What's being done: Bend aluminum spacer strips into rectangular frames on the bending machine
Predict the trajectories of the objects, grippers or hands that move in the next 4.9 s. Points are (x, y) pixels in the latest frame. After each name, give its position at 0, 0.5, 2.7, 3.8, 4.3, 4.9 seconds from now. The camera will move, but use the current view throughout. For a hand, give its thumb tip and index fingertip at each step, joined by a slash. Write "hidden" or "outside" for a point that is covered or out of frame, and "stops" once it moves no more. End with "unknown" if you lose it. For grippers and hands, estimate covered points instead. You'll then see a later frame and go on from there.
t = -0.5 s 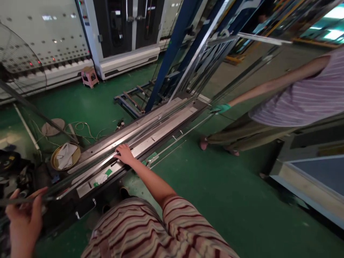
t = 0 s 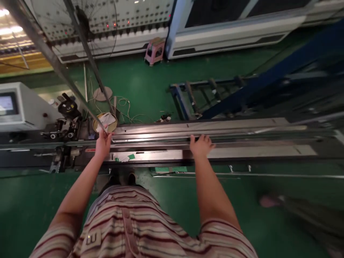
aluminum spacer frame: (180, 141) (157, 141) hidden (80, 138) (171, 137) (149, 143)
left hand: (111, 134)/(107, 125) (91, 135)/(88, 128) (20, 179)/(15, 177) (44, 143)/(31, 139) (93, 134)/(79, 126) (79, 134)/(72, 123)
right hand: (195, 135)/(203, 135) (177, 139)/(183, 138) unknown

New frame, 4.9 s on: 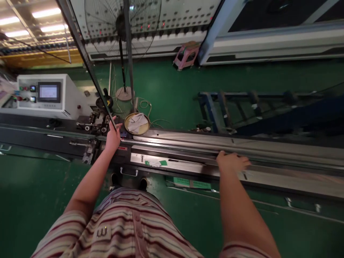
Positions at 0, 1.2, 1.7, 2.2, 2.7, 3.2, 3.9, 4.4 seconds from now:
aluminum spacer frame: (193, 151) (140, 140) (122, 138) (88, 136) (53, 135) (83, 135) (166, 135) (234, 153)
right hand: (223, 153)/(235, 156) (224, 143)/(254, 148) (181, 132)/(176, 137) unknown

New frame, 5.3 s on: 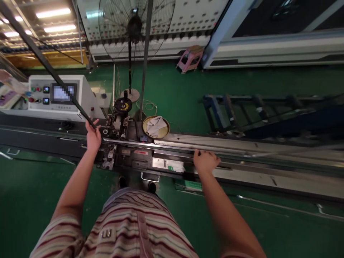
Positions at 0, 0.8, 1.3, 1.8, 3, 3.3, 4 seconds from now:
aluminum spacer frame: (172, 148) (117, 140) (84, 139) (52, 139) (289, 161) (311, 172) (199, 152)
right hand: (198, 151)/(201, 153) (185, 136)/(184, 139) unknown

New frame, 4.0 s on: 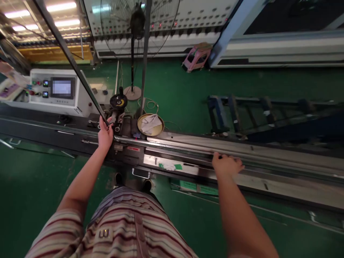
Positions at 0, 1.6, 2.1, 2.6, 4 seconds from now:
aluminum spacer frame: (185, 149) (106, 133) (69, 133) (40, 129) outside
right hand: (217, 154)/(222, 156) (175, 131)/(173, 136) (128, 132)/(127, 134) (91, 127)/(92, 130) unknown

